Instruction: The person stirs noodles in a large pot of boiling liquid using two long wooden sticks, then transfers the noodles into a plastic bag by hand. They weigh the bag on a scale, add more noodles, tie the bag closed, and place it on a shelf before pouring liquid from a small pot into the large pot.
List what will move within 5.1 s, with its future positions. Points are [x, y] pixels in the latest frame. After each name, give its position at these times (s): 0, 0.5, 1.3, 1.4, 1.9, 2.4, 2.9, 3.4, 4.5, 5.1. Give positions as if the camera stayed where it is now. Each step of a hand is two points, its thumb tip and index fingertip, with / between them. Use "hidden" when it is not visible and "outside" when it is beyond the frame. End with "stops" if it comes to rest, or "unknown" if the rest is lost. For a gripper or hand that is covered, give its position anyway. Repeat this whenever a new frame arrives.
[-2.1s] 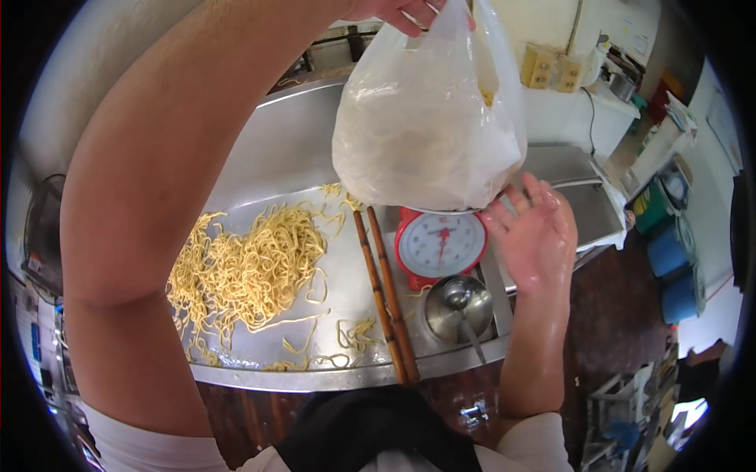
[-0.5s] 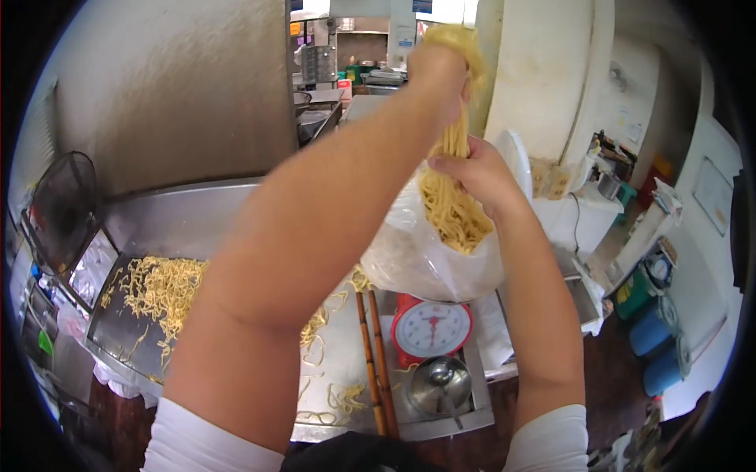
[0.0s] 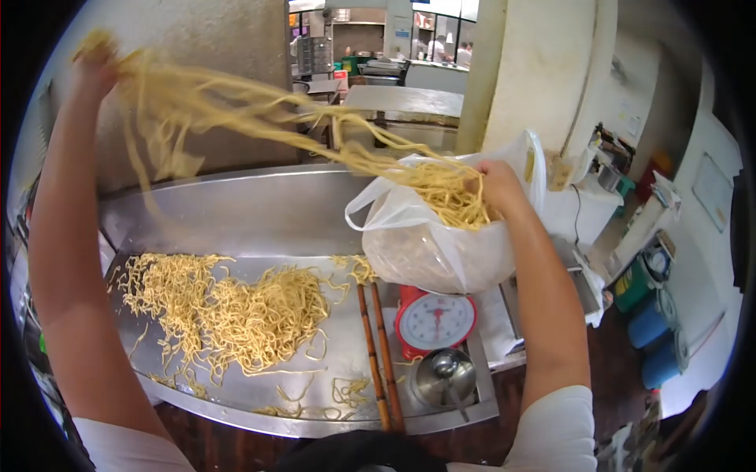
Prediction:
large handful of yellow noodles: [159, 94] [187, 284] hidden hidden hidden hidden hidden hidden hidden hidden
small bunch of yellow noodle strands: hidden [363, 214] [369, 243] [368, 243] [371, 239] [481, 93] [187, 216] [329, 225] hidden hidden
small bunch of yellow noodle strands: hidden hidden hidden hidden hidden hidden hidden hidden [360, 226] [405, 173]
left hand: [109, 49]/[109, 45] [186, 264]/[186, 266] [378, 267]/[364, 239] [378, 267]/[364, 241] [381, 263]/[366, 250] [486, 137]/[481, 127] [210, 34]/[218, 71] [328, 218]/[327, 202] [356, 223]/[350, 227] [395, 52]/[398, 75]
right hand: [469, 179]/[472, 176] [468, 195]/[467, 183] [477, 251]/[481, 237] [474, 251]/[478, 236] [474, 206]/[487, 212] [504, 45]/[495, 55] [363, 285]/[355, 259] [426, 303]/[416, 272] [554, 332]/[557, 303] [505, 189]/[505, 138]

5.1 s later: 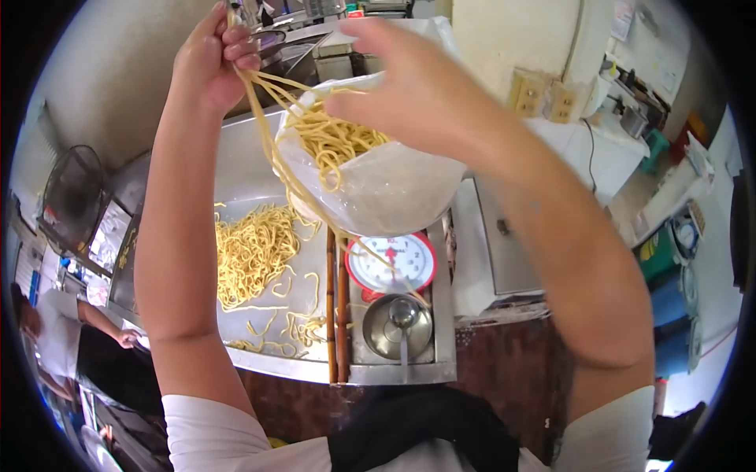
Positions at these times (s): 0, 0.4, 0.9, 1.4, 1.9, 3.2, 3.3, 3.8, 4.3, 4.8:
white plastic bag of noodles: [372, 165] [359, 170] [369, 165] [369, 165] [369, 165] [369, 165] [369, 165] [369, 169] [392, 157] [397, 157]
small bunch of yellow noodle strands: [262, 106] [149, 126] hidden hidden hidden hidden hidden hidden hidden hidden
small bunch of yellow noodle strands: hidden hidden hidden hidden hidden [241, 155] [230, 165] [219, 212] [178, 217] hidden
left hand: [219, 2]/[217, 23] [120, 92]/[121, 83] [225, 174]/[238, 174] [227, 193]/[239, 192] [227, 203]/[240, 201] [242, 115]/[233, 152] [232, 124]/[223, 164] [215, 121]/[232, 151] [184, 144]/[181, 161] [249, 150]/[255, 141]
right hand: [335, 99]/[354, 35] [346, 112]/[336, 100] [534, 218]/[535, 206] [559, 218]/[557, 214] [555, 216]/[553, 202] [402, 171]/[389, 139] [340, 209]/[332, 170] [224, 169]/[221, 133] [270, 40]/[318, 49] [325, 146]/[345, 135]

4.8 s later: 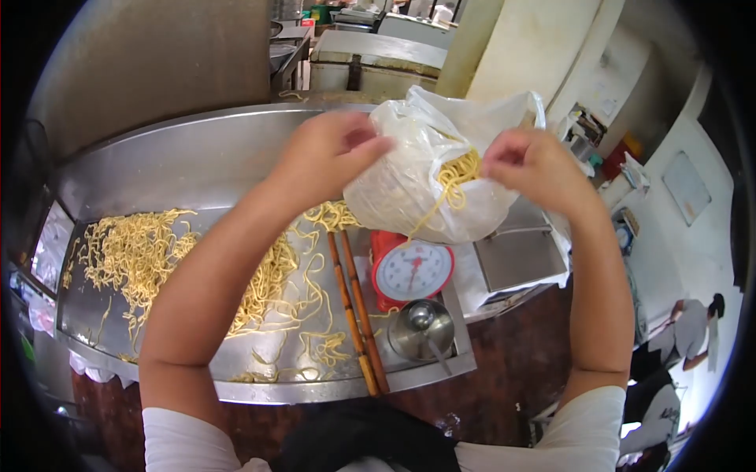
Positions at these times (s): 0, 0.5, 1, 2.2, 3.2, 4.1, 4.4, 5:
white plastic bag of noodles: [435, 175] [421, 175] [424, 174] [423, 174] [427, 176] [425, 174] [424, 175] [344, 279]
left hand: [390, 149]/[372, 139] [396, 135]/[399, 127] [401, 149]/[399, 142] [381, 75]/[395, 80] [401, 62]/[400, 74] [405, 98]/[402, 90] [397, 90]/[402, 101] unknown
right hand: [487, 167]/[490, 160] [461, 211]/[475, 188] [455, 213]/[471, 195] [435, 109]/[433, 112] [480, 181]/[495, 184] [531, 133]/[552, 108] [533, 148]/[538, 154] unknown

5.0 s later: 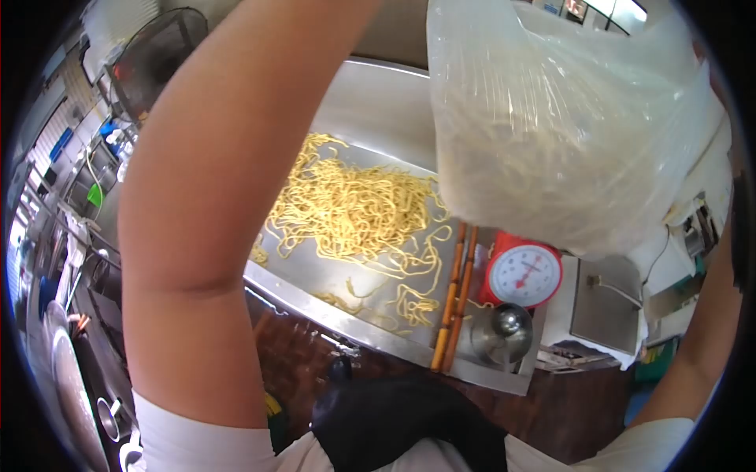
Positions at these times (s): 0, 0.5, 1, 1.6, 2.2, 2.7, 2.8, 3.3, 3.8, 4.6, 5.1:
white plastic bag of noodles: [452, 250] [326, 295] [330, 283] [341, 281] [348, 277] [345, 273] [347, 273] [346, 277] [349, 276] [341, 284] [345, 286]

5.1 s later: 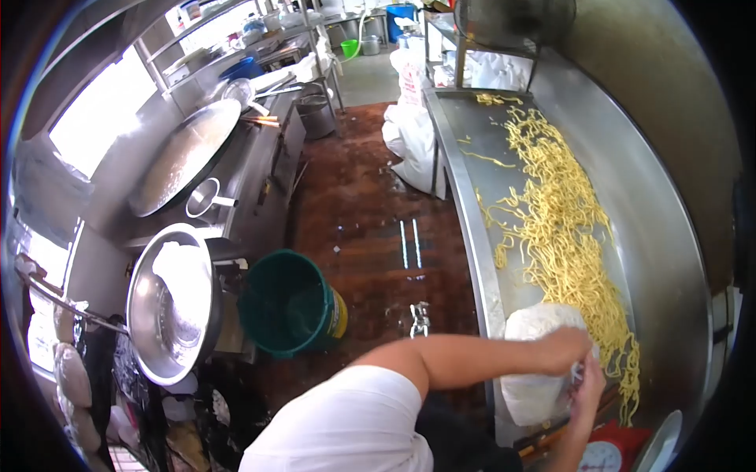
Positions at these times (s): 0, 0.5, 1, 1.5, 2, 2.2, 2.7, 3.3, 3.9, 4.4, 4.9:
white plastic bag of noodles: [543, 363] [545, 362] [546, 362] [546, 364] [544, 362] [542, 361] [543, 360] [546, 363] [535, 340] [478, 368] [172, 419]
left hand: [572, 355]/[577, 351] [582, 354]/[592, 340] [570, 365]/[580, 357] [577, 352]/[582, 349] [576, 358]/[593, 340] [569, 361]/[583, 355] [563, 359]/[572, 354] [480, 324]/[486, 298] [324, 421]/[323, 406] [283, 420]/[296, 408] [149, 412]/[162, 402]
right hand: [587, 357]/[577, 359] [595, 361]/[598, 354] [590, 358]/[581, 358] [569, 380]/[570, 385] [580, 358]/[585, 355] [583, 357]/[582, 354] [587, 348]/[576, 357] [564, 362]/[571, 358] [560, 345]/[569, 345] [501, 394]/[519, 372] [127, 418]/[132, 417]

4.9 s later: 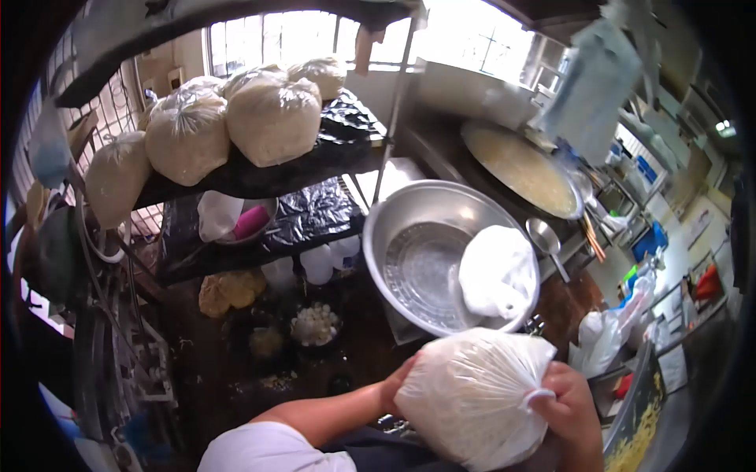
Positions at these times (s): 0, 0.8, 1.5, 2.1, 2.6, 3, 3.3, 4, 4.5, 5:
white plastic bag of noodles: [476, 399] [352, 113] stops
empty white plastic bag: hidden hidden hidden hidden hidden hidden [498, 274] [497, 269] [518, 251] [558, 266]
left hand: [423, 348]/[462, 364] [359, 188]/[362, 172] [285, 123]/[289, 93] [294, 122]/[291, 99] [358, 219]/[359, 202] [400, 267]/[401, 256] [463, 301]/[465, 289] [512, 288]/[510, 279] [516, 273]/[523, 251] [511, 266]/[512, 262]
right hand: [534, 392]/[549, 399] [353, 85]/[357, 89] [355, 82]/[355, 80] [505, 289]/[500, 277] [385, 269]/[391, 258] [495, 279]/[498, 277] [512, 277]/[522, 273] [498, 269]/[499, 277] [524, 264]/[521, 273] [612, 261]/[599, 251]

